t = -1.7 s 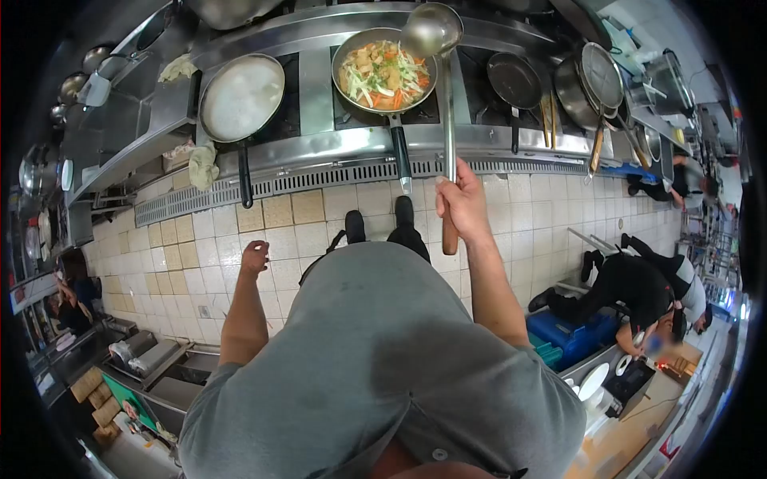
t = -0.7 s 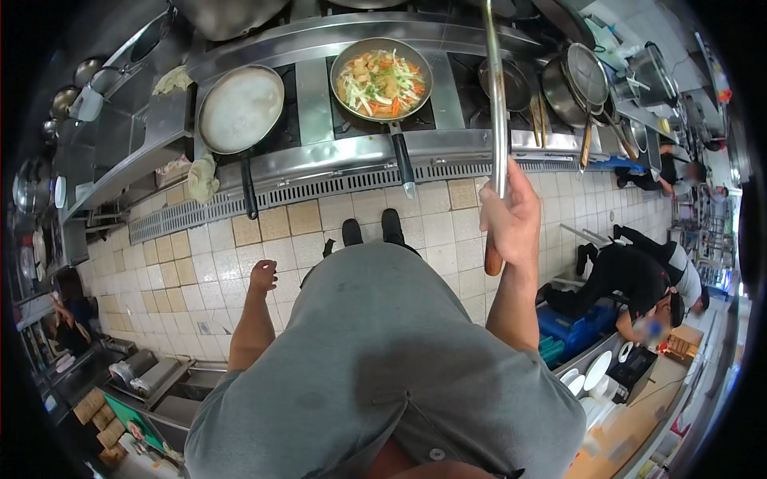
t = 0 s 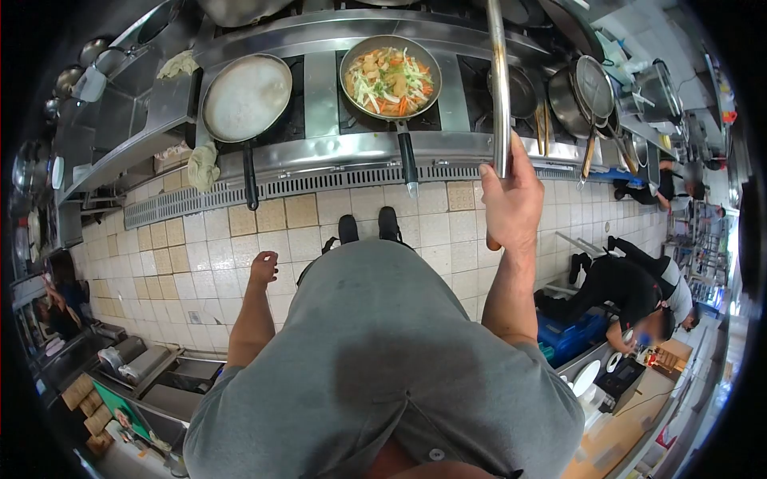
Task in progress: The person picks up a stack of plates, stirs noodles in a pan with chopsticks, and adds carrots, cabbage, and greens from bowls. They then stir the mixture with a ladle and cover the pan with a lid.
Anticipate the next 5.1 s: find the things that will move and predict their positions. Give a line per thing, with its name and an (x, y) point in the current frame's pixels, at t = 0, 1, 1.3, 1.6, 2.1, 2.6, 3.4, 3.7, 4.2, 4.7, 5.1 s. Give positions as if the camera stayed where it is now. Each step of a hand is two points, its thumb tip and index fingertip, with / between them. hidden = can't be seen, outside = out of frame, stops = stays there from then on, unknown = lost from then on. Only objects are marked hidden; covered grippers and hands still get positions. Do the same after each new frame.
steel ladle with wooden handle: (501, 84) (470, 119) (451, 120) (436, 112) (417, 98) (416, 103) (460, 137) (438, 152) (436, 148) (475, 124) (484, 108)
left hand: (277, 251)/(276, 252) (275, 249)/(273, 250) (273, 253)/(273, 253) (274, 255)/(273, 256) (273, 263)/(273, 264) (274, 263)/(274, 263) (273, 266)/(273, 267) (277, 256)/(276, 257) (283, 249)/(282, 249) stops
right hand: (486, 166)/(505, 126) (470, 193)/(481, 161) (453, 188)/(460, 162) (448, 161)/(451, 135) (446, 148)/(443, 121) (463, 149)/(448, 120) (478, 194)/(478, 162) (465, 209)/(459, 181) (461, 199)/(454, 173) (521, 174)/(514, 145) (550, 135)/(528, 111)

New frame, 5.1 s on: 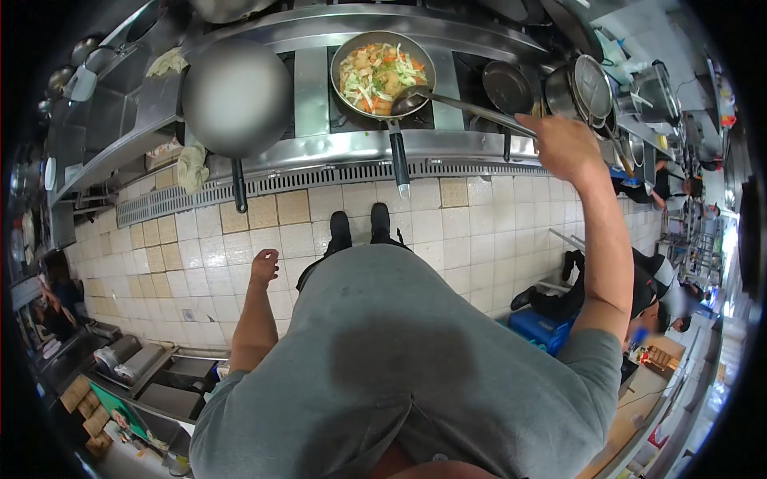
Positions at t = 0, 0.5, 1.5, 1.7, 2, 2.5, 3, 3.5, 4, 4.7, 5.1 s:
steel ladle with wooden handle: (479, 110) (473, 104) (453, 117) (447, 108) stops
glass lid with black knob: hidden hidden outside outside outside outside (379, 1) (386, 72) stops
left hand: (277, 249)/(277, 249) (269, 258)/(269, 258) (287, 241)/(285, 241) (304, 222)/(302, 220) (336, 72)/(332, 60) outside (383, 1)/outside (392, 67)/(398, 58) (395, 69)/(400, 61) (300, 262)/(283, 252) (300, 269)/(290, 265)
right hand: (548, 141)/(526, 115) (556, 135)/(526, 108) (452, 153)/(449, 151) (450, 143)/(453, 136) (479, 155)/(490, 146) (458, 297)/(454, 299) (444, 282)/(443, 282) (474, 267)/(473, 265) (470, 283)/(467, 282) (455, 236)/(458, 239) (463, 213)/(460, 216)

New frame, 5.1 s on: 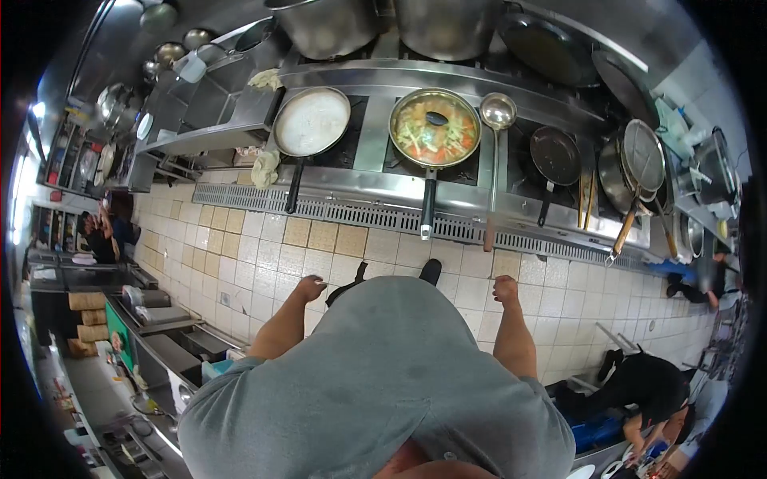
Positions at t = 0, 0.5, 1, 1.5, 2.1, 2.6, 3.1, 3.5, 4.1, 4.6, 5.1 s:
left hand: (326, 282)/(320, 277) (289, 294)/(290, 287) (269, 354)/(271, 352) (267, 337)/(266, 333) (293, 343)/(292, 340) (340, 338)/(338, 329) (334, 352)/(333, 343) (339, 328)/(341, 321) (325, 288)/(330, 278) (335, 265)/(341, 254) (336, 266)/(343, 253)
right hand: (495, 277)/(492, 279) (431, 314)/(435, 315) (399, 328)/(408, 335) (369, 318)/(375, 318) (434, 353)/(437, 356) (459, 361)/(462, 362) (469, 364)/(471, 369) (465, 369)/(467, 373) (445, 346)/(443, 357) (438, 321)/(438, 325) (439, 349)/(438, 355)

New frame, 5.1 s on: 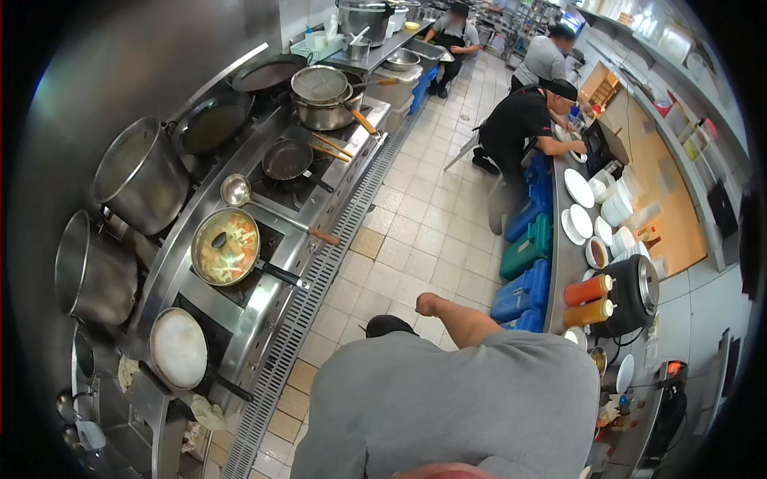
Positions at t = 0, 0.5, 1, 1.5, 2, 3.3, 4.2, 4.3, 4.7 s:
left hand: (318, 384)/(308, 375) (315, 376)/(302, 366) (316, 375)/(305, 377) (298, 355)/(294, 355) (291, 338)/(288, 334) (345, 425)/(339, 425) (330, 411)/(326, 413) stops
right hand: (418, 307)/(424, 309) (386, 268)/(396, 270) (351, 239)/(353, 241) (378, 258)/(386, 258) (404, 273)/(410, 277) (372, 297)/(375, 295) (372, 292)/(378, 292) (375, 294)/(381, 294) (380, 296)/(389, 298)

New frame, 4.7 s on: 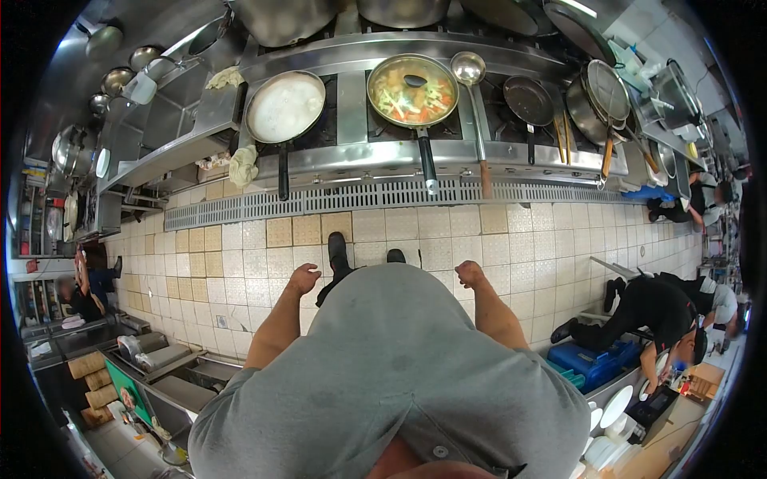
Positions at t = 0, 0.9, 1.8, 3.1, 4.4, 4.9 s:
left hand: (320, 271)/(316, 266) (318, 281)/(315, 277) (320, 281)/(317, 277) (321, 279)/(317, 274) (413, 178)/(405, 181) (422, 173)/(414, 180)
right hand: (455, 265)/(458, 274) (451, 261)/(455, 272) (451, 260)/(454, 270) (454, 259)/(458, 270) (407, 295)/(411, 290) (410, 282)/(415, 279)

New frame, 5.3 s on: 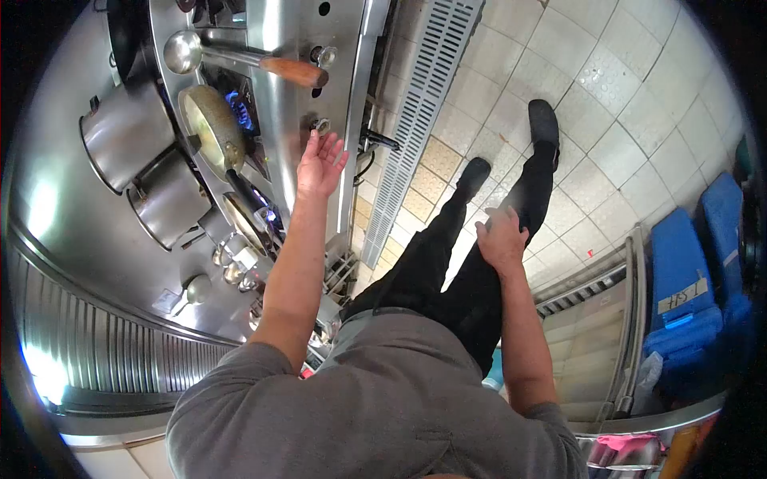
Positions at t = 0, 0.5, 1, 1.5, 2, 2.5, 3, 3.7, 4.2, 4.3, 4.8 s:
left hand: (311, 130)/(327, 132) (377, 209)/(370, 190) (358, 275)/(354, 258) (413, 323)/(418, 321) (412, 334)/(414, 324) (404, 315)/(405, 306) (381, 282)/(378, 271) (390, 277)/(392, 267) (371, 268)/(370, 257) (367, 276)/(366, 265) (381, 282)/(380, 271)
right hand: (481, 223)/(491, 208) (501, 225)/(510, 209) (596, 251)/(607, 242) (474, 230)/(482, 221) (422, 294)/(429, 280) (472, 301)/(489, 293) (475, 223)/(497, 216) (458, 217)/(479, 211) (450, 201)/(471, 197) (447, 189)/(463, 185) (504, 170)/(516, 165)

